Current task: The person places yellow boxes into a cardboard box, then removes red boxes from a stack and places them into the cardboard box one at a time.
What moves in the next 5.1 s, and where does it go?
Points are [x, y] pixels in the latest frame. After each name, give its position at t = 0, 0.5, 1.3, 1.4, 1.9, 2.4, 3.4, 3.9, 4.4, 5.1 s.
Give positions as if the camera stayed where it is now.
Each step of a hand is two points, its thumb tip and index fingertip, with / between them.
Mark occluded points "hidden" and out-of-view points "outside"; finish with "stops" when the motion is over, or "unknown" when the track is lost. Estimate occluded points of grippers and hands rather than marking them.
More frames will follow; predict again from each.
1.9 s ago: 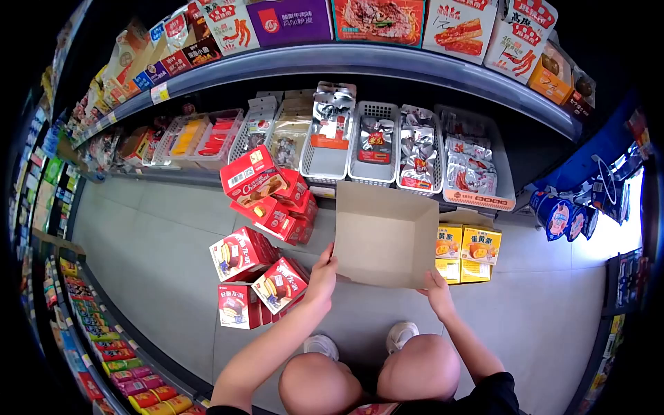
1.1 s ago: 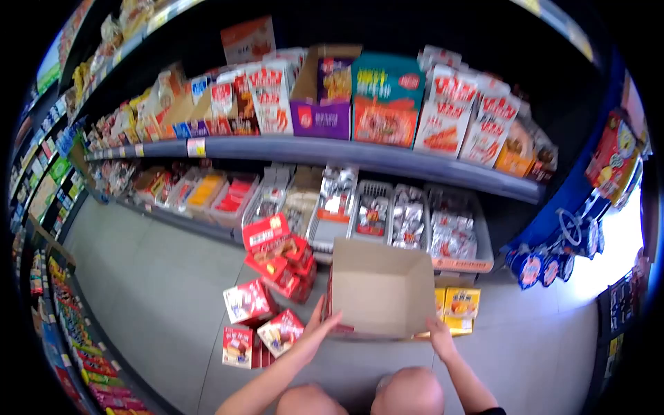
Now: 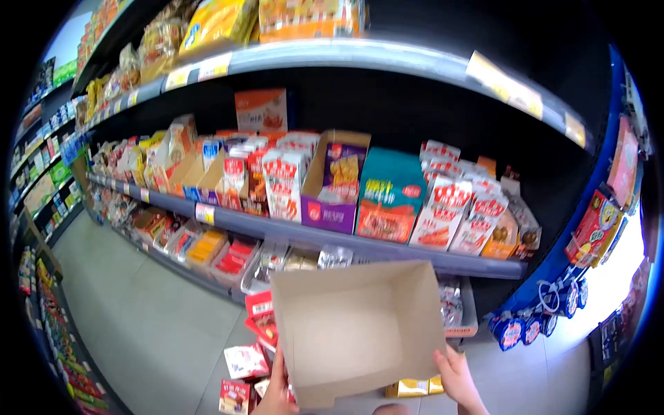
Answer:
open cardboard box with red sides: [359, 330] [363, 364] [344, 361] [340, 359] [335, 356] stops
yellow egg-yolk pie box: [446, 363] [446, 363] [446, 363] [446, 363] [446, 363] [448, 359] [452, 374] [444, 377] stops
yellow egg-yolk pie box: [417, 363] [417, 363] [417, 363] [417, 363] [417, 363] [418, 359] [438, 353] [465, 378] [461, 369] [470, 366]
yellow egg-yolk pie box: [412, 387] [412, 387] [412, 387] [412, 387] [412, 387] [412, 387] [412, 387] [412, 387] [410, 380] [444, 384]
left hand: [311, 385]/[287, 340] [332, 375]/[325, 363] [328, 364]/[312, 356] [327, 363]/[311, 355] [397, 365]/[389, 345] [427, 376]/[430, 349] [431, 369]/[431, 346] [453, 371]/[448, 358] [399, 395]/[402, 373] [433, 383]/[426, 375]
right hand: [435, 352]/[429, 340] [405, 380]/[403, 374] [373, 382]/[377, 374] [368, 381]/[373, 370] [422, 385]/[423, 380] [462, 369]/[460, 347] [442, 384]/[464, 376] [461, 387]/[468, 366] [451, 376]/[475, 361] [436, 400]/[439, 372]

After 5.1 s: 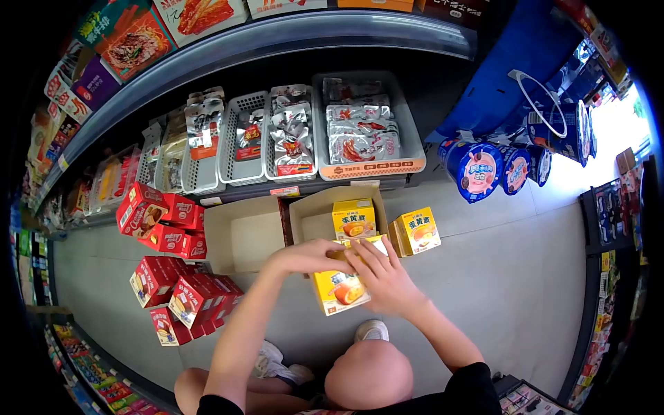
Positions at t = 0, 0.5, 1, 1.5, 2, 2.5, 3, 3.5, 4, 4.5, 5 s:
yellow egg-yolk pie box: [340, 284] [422, 279] [419, 267] [409, 274] stops
yellow egg-yolk pie box: [376, 245] [376, 245] [372, 240] [404, 280] [426, 268] [426, 265] [423, 276] stops
yellow egg-yolk pie box: [354, 220] [354, 220] [354, 220] [354, 220] [355, 217] [352, 218] [412, 226] [426, 223] stops
yellow egg-yolk pie box: hidden [329, 252] [329, 252] [329, 252] [329, 252] [329, 252] [329, 252] [330, 256] [326, 248] [399, 275] [446, 278]
left hand: [349, 266]/[346, 248] [353, 270]/[348, 235] [362, 254]/[349, 220] [387, 254]/[370, 239] [350, 218]/[327, 206] [350, 214]/[330, 204] [360, 221]/[344, 214] [323, 273]/[321, 238] [325, 266]/[330, 229] [377, 287]/[404, 244] [355, 266]/[367, 231]
right hand: [364, 293]/[351, 249] [413, 291]/[442, 273] [405, 274]/[441, 264] [401, 299]/[427, 267] [414, 272]/[448, 258] [411, 272]/[442, 250] [404, 246]/[430, 208] [417, 227]/[445, 205] [362, 283]/[361, 263] [410, 279]/[420, 256] [457, 293]/[459, 293]

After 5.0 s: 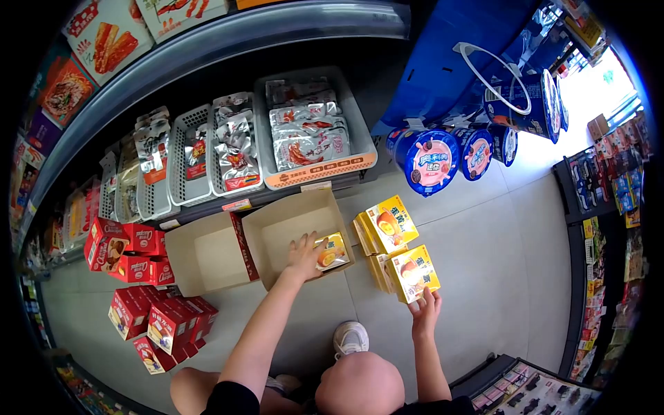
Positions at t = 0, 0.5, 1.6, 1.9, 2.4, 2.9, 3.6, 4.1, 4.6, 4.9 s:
yellow egg-yolk pie box: [330, 252] [327, 251] [406, 215] [409, 223] [423, 238] [412, 244] [406, 241] stops
red and white Choco Pie box: [126, 312] [126, 312] [126, 312] [126, 312] [126, 312] [126, 312] [126, 312] [126, 313] [115, 315] [105, 312]
left hand: [318, 272]/[325, 234] [314, 269]/[318, 229] [336, 287]/[344, 254] [326, 292]/[335, 264] [325, 299]/[331, 272] [304, 294]/[310, 275] [97, 334]/[92, 331] [112, 325]/[116, 317] [101, 326]/[104, 318] [98, 330]/[99, 319]
right hand: [427, 288]/[431, 286] [418, 286]/[417, 282] [421, 229]/[430, 229] [423, 238]/[430, 239] [419, 254]/[429, 252] [421, 256]/[424, 248] [140, 302]/[143, 290] [126, 310]/[135, 288] [117, 317]/[124, 296] [104, 313]/[110, 289]

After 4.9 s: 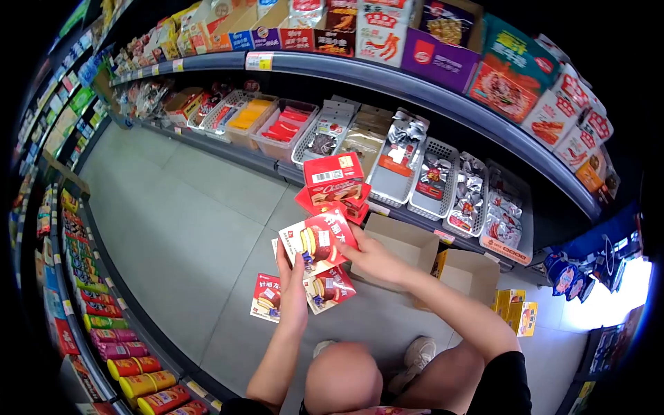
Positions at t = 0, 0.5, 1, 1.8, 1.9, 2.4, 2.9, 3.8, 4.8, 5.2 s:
red and white Choco Pie box: [319, 242] [414, 236] [425, 229] [402, 253] [401, 256] [404, 255] [406, 253] [418, 258] stops
left hand: [296, 252]/[283, 238] [397, 247]/[385, 232] [419, 232]/[401, 226] [394, 239]/[385, 240] [395, 242]/[386, 242] [397, 249]/[391, 248] [395, 255]/[389, 248] [414, 263]/[402, 250] [310, 309]/[296, 298] [321, 302]/[307, 291]
right hand: [334, 245]/[341, 226] [439, 225]/[427, 215] [446, 219]/[436, 216] [413, 255]/[413, 251] [410, 259]/[411, 256] [407, 259]/[414, 255] [403, 272]/[406, 264] [400, 295]/[405, 288] [349, 276]/[352, 268] [345, 287]/[343, 276]

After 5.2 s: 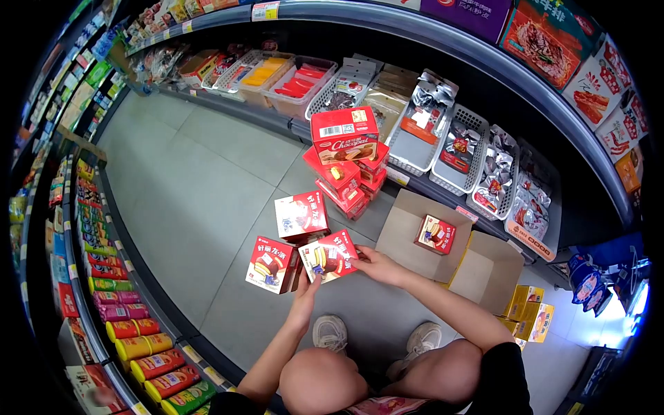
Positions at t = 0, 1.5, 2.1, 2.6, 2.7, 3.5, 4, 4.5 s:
red and white Choco Pie box: [329, 257] [426, 222] [409, 225] [405, 223] [405, 223] [406, 220] stops
left hand: [319, 272]/[308, 259] [414, 224]/[404, 209] [405, 224]/[401, 233] [401, 221]/[397, 230] [401, 221]/[397, 231] [401, 227]/[395, 228] [407, 232]/[402, 234] [372, 271]/[378, 274]
right hand: [349, 258]/[350, 246] [444, 235]/[442, 225] [426, 237]/[426, 233] [421, 234]/[418, 237] [419, 236]/[416, 240] [414, 242]/[412, 242] [418, 248]/[417, 246] [386, 239]/[386, 240]

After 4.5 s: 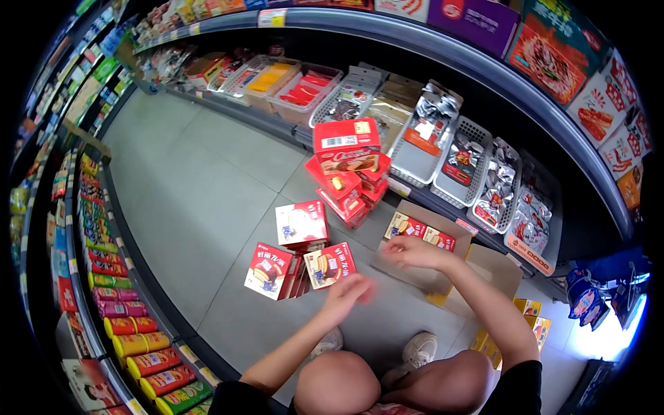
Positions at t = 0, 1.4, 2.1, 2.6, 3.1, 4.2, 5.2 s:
red and white Choco Pie box: [269, 271] [263, 276] [394, 240] [421, 246] [410, 255] [395, 262] [394, 258]
left hand: [369, 282]/[375, 285] [243, 292]/[242, 281] [363, 245]/[352, 223] [409, 230]/[403, 226] [408, 245]/[404, 244] [398, 255]/[384, 242] [409, 259]/[405, 254]
right hand: [385, 250]/[385, 251] [278, 260]/[285, 255] [421, 231]/[417, 214] [441, 243]/[433, 249] [424, 251]/[416, 265] [408, 260]/[406, 263] [410, 263]/[412, 260]

